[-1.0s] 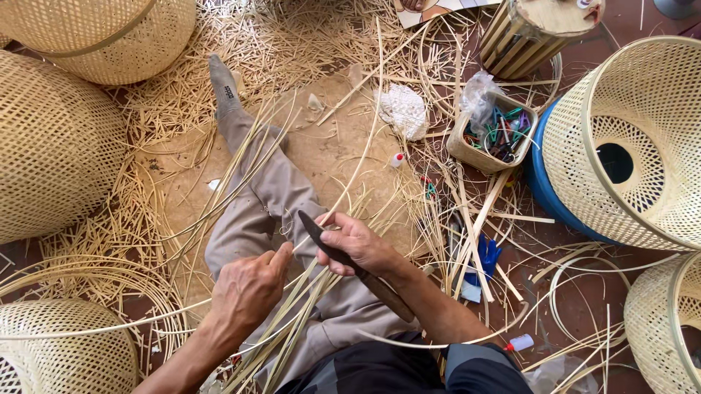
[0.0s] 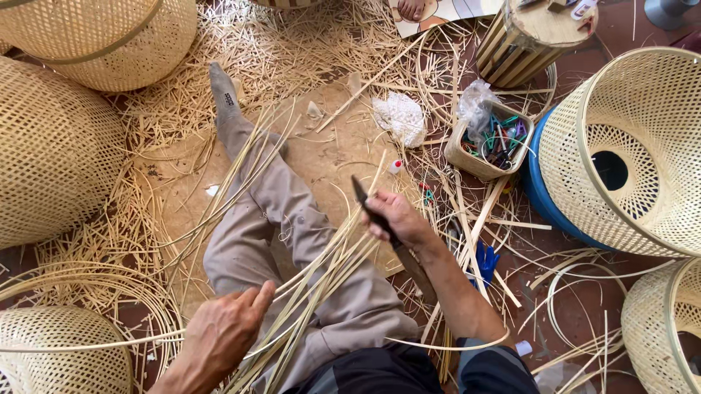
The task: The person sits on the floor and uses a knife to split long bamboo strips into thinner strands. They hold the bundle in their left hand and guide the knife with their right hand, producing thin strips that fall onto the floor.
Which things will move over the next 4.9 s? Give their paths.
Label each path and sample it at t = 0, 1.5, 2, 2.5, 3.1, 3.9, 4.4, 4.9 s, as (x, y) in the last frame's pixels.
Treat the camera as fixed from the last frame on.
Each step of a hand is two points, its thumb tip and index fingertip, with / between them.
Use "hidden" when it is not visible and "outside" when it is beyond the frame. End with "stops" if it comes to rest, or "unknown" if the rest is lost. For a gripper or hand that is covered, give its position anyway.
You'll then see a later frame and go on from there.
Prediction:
knife with dark blade and wooden handle: (394, 240) (348, 289) (348, 290) (316, 301) (377, 244) (442, 208) (335, 290) (360, 254)
long thin bamboo strip: (329, 247) (209, 249) (286, 173) (328, 208) (328, 216) (272, 141) (319, 217) (303, 241)
left hand: (248, 306)/(267, 277) (193, 235)/(200, 214) (229, 260)/(235, 243) (268, 278)/(276, 259) (240, 308)/(256, 295) (161, 307)/(177, 288) (281, 261)/(283, 245) (241, 293)/(259, 266)
right hand: (374, 198)/(369, 202) (317, 252)/(308, 260) (321, 262)/(302, 246) (284, 276)/(272, 260) (357, 204)/(352, 207) (454, 160)/(442, 156) (303, 256)/(290, 242) (330, 222)/(324, 220)

